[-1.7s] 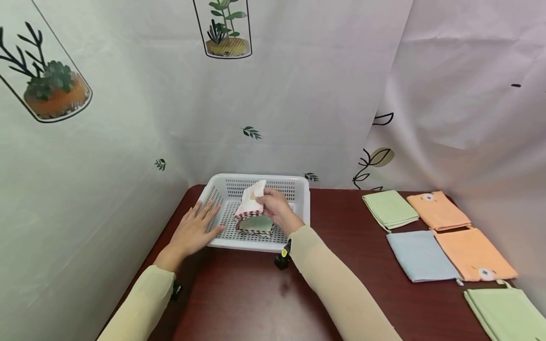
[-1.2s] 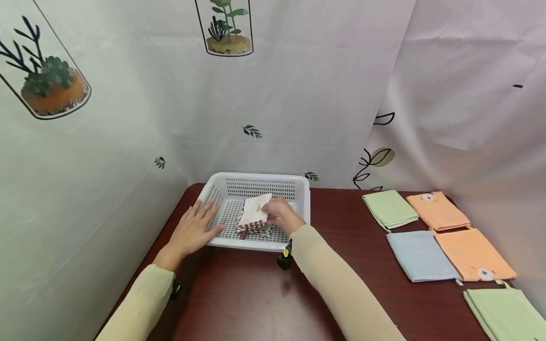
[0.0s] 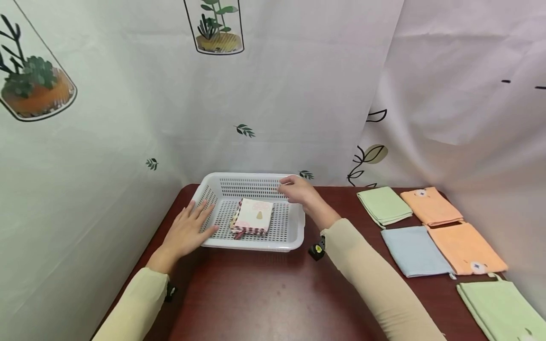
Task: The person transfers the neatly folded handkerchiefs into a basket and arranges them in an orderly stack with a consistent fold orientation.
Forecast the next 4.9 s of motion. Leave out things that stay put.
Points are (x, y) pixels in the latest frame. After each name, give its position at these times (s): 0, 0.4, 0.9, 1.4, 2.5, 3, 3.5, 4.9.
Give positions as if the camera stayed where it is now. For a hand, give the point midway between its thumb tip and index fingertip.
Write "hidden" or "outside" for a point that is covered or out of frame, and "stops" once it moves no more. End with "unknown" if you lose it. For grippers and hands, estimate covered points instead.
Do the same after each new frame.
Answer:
right hand: (275, 186) (282, 184) (297, 182) (309, 181) (331, 182) (342, 183) (354, 184) (382, 191)

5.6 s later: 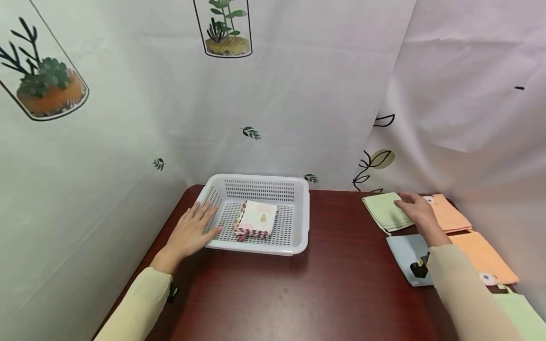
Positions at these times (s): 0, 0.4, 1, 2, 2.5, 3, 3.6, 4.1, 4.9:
light green folded handkerchief: (388, 211) (388, 211) (388, 211) (387, 210) (385, 208) (385, 206) (393, 202) (396, 202) (392, 208)
right hand: (400, 198) (405, 201) (409, 203) (406, 214) (405, 215) (401, 207) (402, 197) (404, 197) (400, 203)

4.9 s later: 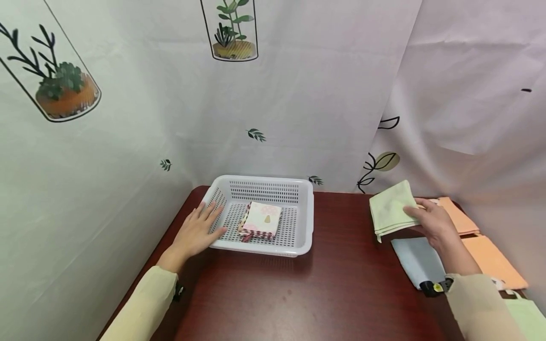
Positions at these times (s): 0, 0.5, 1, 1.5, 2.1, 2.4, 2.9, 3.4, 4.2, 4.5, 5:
light green folded handkerchief: (394, 208) (390, 211) (385, 212) (379, 211) (370, 209) (367, 208) (359, 205) (349, 199) (336, 195) (332, 193) (321, 192)
right hand: (405, 205) (399, 207) (395, 208) (390, 208) (381, 206) (378, 205) (370, 200) (360, 195) (347, 190) (340, 189) (329, 186)

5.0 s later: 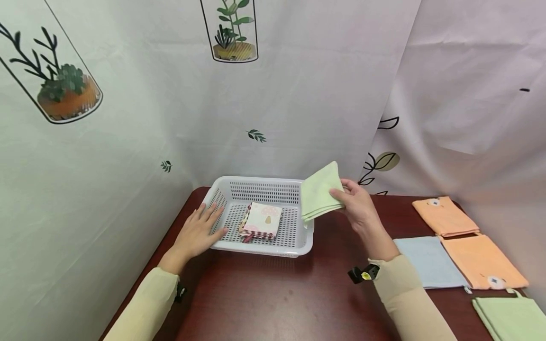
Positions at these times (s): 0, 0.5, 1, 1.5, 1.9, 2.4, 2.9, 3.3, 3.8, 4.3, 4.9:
light green folded handkerchief: (322, 192) (310, 191) (304, 192) (297, 193) (291, 195) (285, 197) (278, 199) (272, 199) (263, 200) (256, 200) (255, 211)
right hand: (330, 187) (318, 186) (311, 187) (303, 187) (297, 189) (289, 191) (282, 193) (275, 193) (266, 195) (259, 195) (256, 207)

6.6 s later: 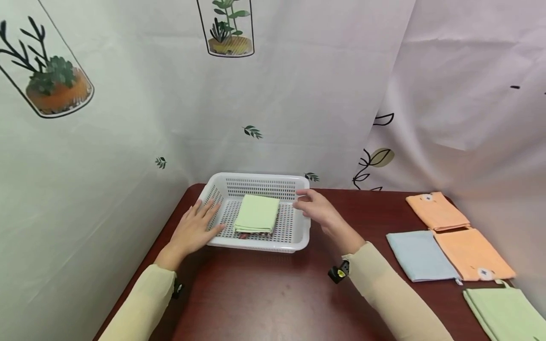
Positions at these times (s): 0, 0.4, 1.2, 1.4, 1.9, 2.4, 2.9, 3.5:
right hand: (292, 199) (301, 200) (325, 199) (331, 199) (347, 199) (363, 203) (378, 206) (397, 214)

